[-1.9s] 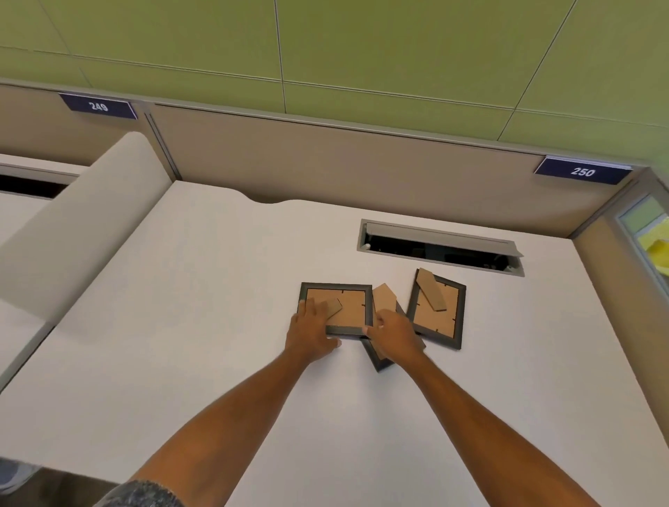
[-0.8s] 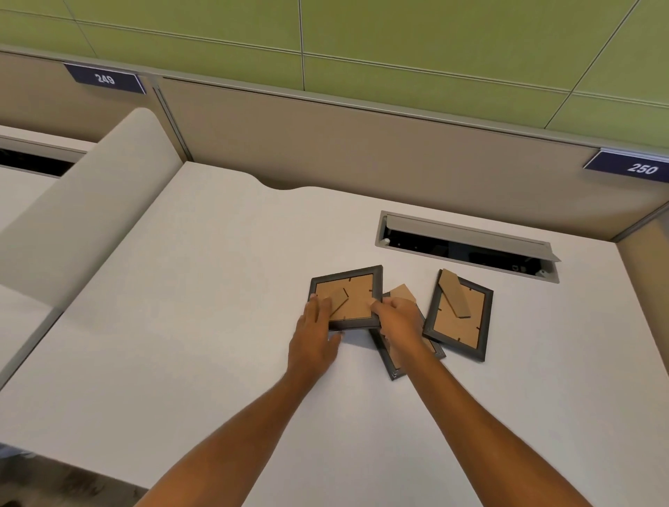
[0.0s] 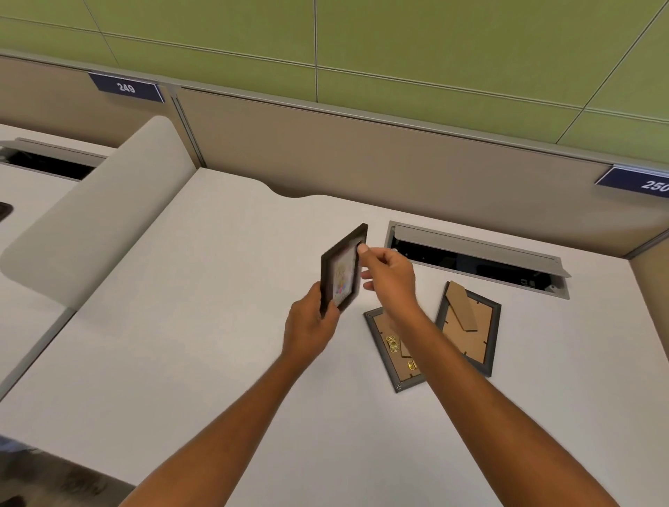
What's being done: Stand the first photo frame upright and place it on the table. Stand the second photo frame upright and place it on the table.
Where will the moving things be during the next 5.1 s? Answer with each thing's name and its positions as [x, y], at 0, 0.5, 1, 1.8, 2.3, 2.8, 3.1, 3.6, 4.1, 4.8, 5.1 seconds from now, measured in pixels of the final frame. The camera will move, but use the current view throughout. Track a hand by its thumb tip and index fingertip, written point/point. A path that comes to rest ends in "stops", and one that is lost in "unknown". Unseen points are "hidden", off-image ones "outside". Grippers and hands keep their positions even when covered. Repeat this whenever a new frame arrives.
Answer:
brown photo frame with birthday picture: [343, 272] [354, 285] [355, 298] [337, 297] [333, 298] [325, 289] stops
left hand: [331, 301]/[328, 284] [332, 292]/[334, 277] [330, 294]/[334, 287] [315, 296]/[319, 286] [303, 311]/[314, 293] [303, 296]/[310, 282] [304, 293]/[310, 279] [305, 293]/[310, 283] [280, 303]/[276, 304] [416, 350]/[423, 338] [437, 350]/[438, 329]
right hand: [368, 247]/[365, 256] [393, 257]/[374, 279] [395, 270]/[368, 287] [375, 266]/[349, 281] [362, 283]/[345, 277] [357, 279]/[336, 277] [356, 276]/[337, 279] [359, 273]/[340, 279] [393, 281]/[375, 289] [501, 343]/[492, 345] [503, 355]/[495, 357]

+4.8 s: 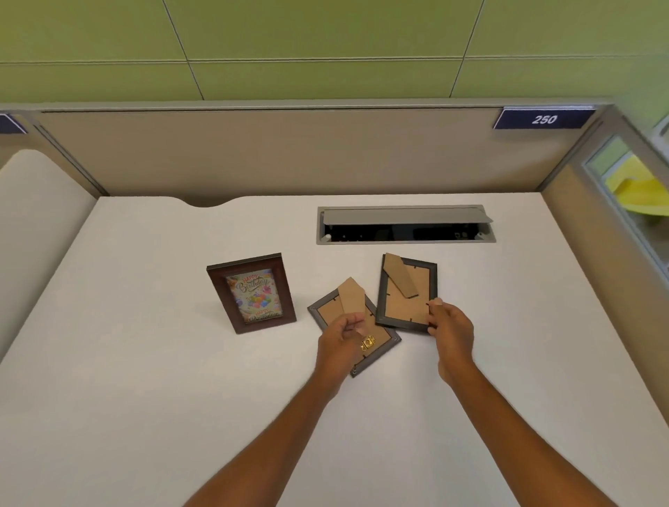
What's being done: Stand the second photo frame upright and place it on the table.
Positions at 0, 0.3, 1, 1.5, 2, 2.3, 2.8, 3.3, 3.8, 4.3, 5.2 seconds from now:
brown photo frame with donut picture: [407, 294] [410, 295] [417, 288] [426, 283] [430, 288] [431, 294] [435, 301] [451, 313] [442, 295] [436, 291] [437, 293]
left hand: [362, 332]/[366, 318] [383, 326]/[382, 305] [378, 315]/[386, 292] [400, 296]/[405, 278] [402, 273]/[403, 275] [402, 272]/[402, 268] [408, 277]/[408, 271] [429, 303]/[428, 286] [423, 290]/[422, 270] [418, 291]/[416, 273] [355, 307]/[354, 301]
right hand: [439, 303]/[433, 307] [445, 313]/[440, 316] [444, 311]/[452, 304] [457, 295]/[459, 295] [487, 260]/[476, 277] [487, 257]/[463, 272] [492, 273]/[457, 286] [503, 294]/[473, 299] [493, 277]/[464, 284] [483, 276]/[457, 281] [464, 329]/[473, 334]

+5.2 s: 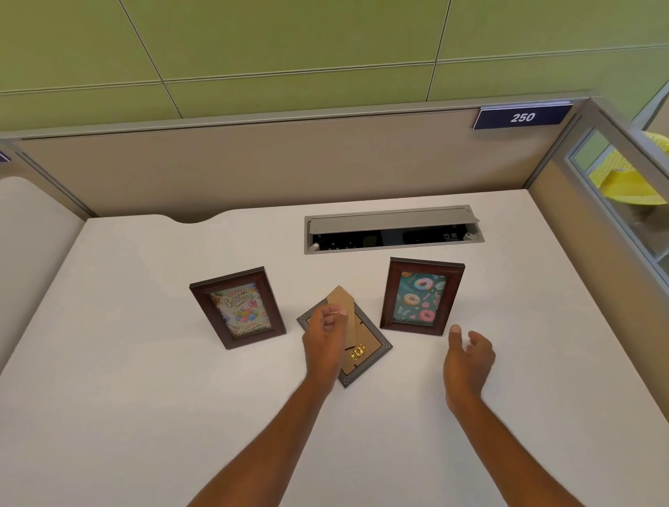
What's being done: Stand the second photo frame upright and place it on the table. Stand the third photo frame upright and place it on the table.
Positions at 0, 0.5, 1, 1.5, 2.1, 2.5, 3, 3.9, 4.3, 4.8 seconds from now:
black photo frame with flower picture: [345, 339] [342, 337] [341, 343] [344, 332] [337, 315] [334, 316] [328, 327] [334, 347] [333, 337] [333, 318]
left hand: [339, 317]/[338, 311] [327, 365]/[319, 350] [327, 361]/[310, 350] [312, 365]/[317, 341] [316, 343]/[318, 320] [300, 325]/[310, 312] [297, 305]/[303, 294] [300, 309]/[308, 309] [304, 316]/[309, 308] [306, 301]/[310, 290]
right hand: [451, 332]/[461, 337] [387, 345]/[386, 338] [374, 346]/[375, 338] [363, 336]/[363, 321] [355, 314]/[351, 310] [361, 295]/[349, 309] [370, 280]/[369, 310] [362, 295]/[350, 311] [365, 286]/[352, 295] [363, 278]/[348, 288]

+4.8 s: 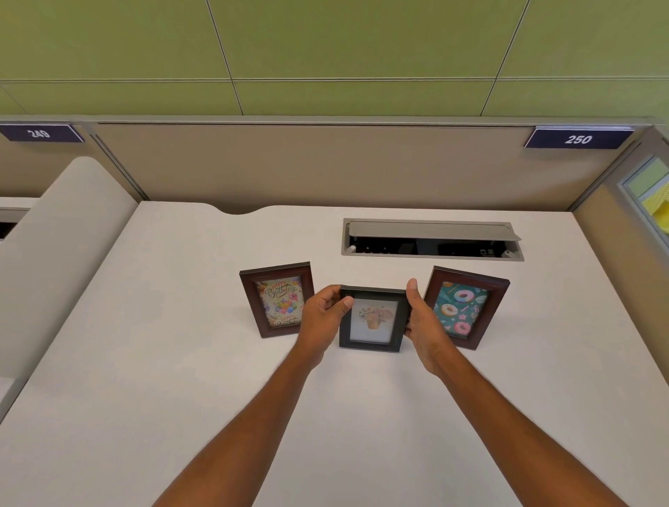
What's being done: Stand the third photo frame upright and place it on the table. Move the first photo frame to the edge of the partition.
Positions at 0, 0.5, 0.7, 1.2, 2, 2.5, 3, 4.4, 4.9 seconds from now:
brown photo frame with birthday picture: [280, 301] [280, 301] [280, 301] [280, 301] [280, 301] [279, 301] [270, 281] [309, 202] [308, 201]
left hand: [348, 299]/[353, 289] [346, 294]/[352, 283] [346, 299]/[351, 291] [319, 332]/[321, 329] [220, 295]/[236, 301] [231, 268]/[270, 276] [220, 237]/[258, 247] [276, 164]/[299, 180] [277, 164]/[297, 183]
right hand: [407, 283]/[389, 291] [402, 279]/[389, 287] [403, 279]/[390, 287] [418, 323]/[411, 336] [258, 318]/[304, 283] [289, 262]/[292, 286] [283, 234]/[281, 264] [323, 162]/[317, 185] [324, 160]/[315, 181]

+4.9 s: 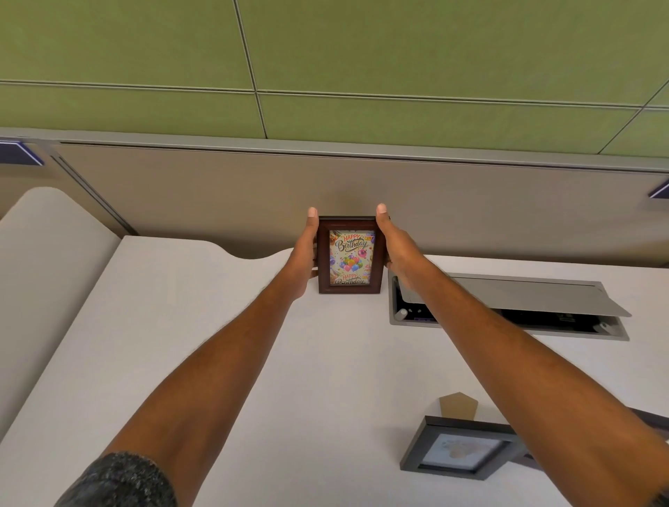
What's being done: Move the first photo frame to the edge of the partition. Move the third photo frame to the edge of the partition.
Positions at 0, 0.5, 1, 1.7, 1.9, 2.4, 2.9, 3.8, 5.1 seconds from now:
black photo frame with flower picture: [461, 451] [461, 451] [461, 451] [461, 451] [460, 454] [454, 454] [422, 442] [237, 360] [137, 269]
left hand: [315, 211]/[338, 233] [276, 253]/[291, 266] [340, 349]/[346, 349] [442, 448]/[468, 451] [435, 439]/[469, 445] [428, 433]/[431, 424] [379, 423]/[399, 410] [151, 351]/[208, 348] [66, 258]/[106, 256]
right hand: [379, 207]/[363, 233] [419, 198]/[403, 229] [532, 298]/[474, 302] [566, 432]/[509, 406] [542, 435]/[495, 421] [533, 430]/[491, 428] [487, 403]/[448, 402] [263, 301]/[242, 321] [142, 221]/[137, 241]

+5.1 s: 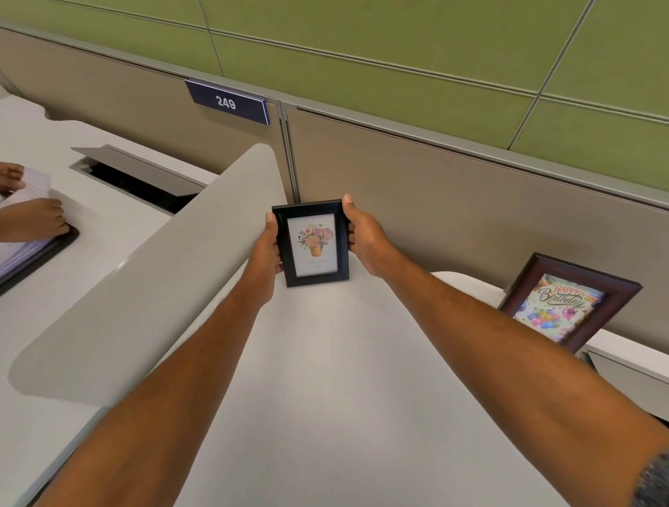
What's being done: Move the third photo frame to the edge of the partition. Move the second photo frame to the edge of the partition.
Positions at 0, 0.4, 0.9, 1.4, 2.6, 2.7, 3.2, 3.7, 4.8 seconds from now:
left hand: [273, 214]/[292, 222] [263, 225]/[285, 237] [256, 297]/[276, 304] [355, 419]/[358, 411] outside outside outside outside outside
right hand: [342, 200]/[328, 217] [344, 202]/[331, 218] [396, 254]/[377, 272] [457, 408]/[462, 393] outside outside outside outside outside

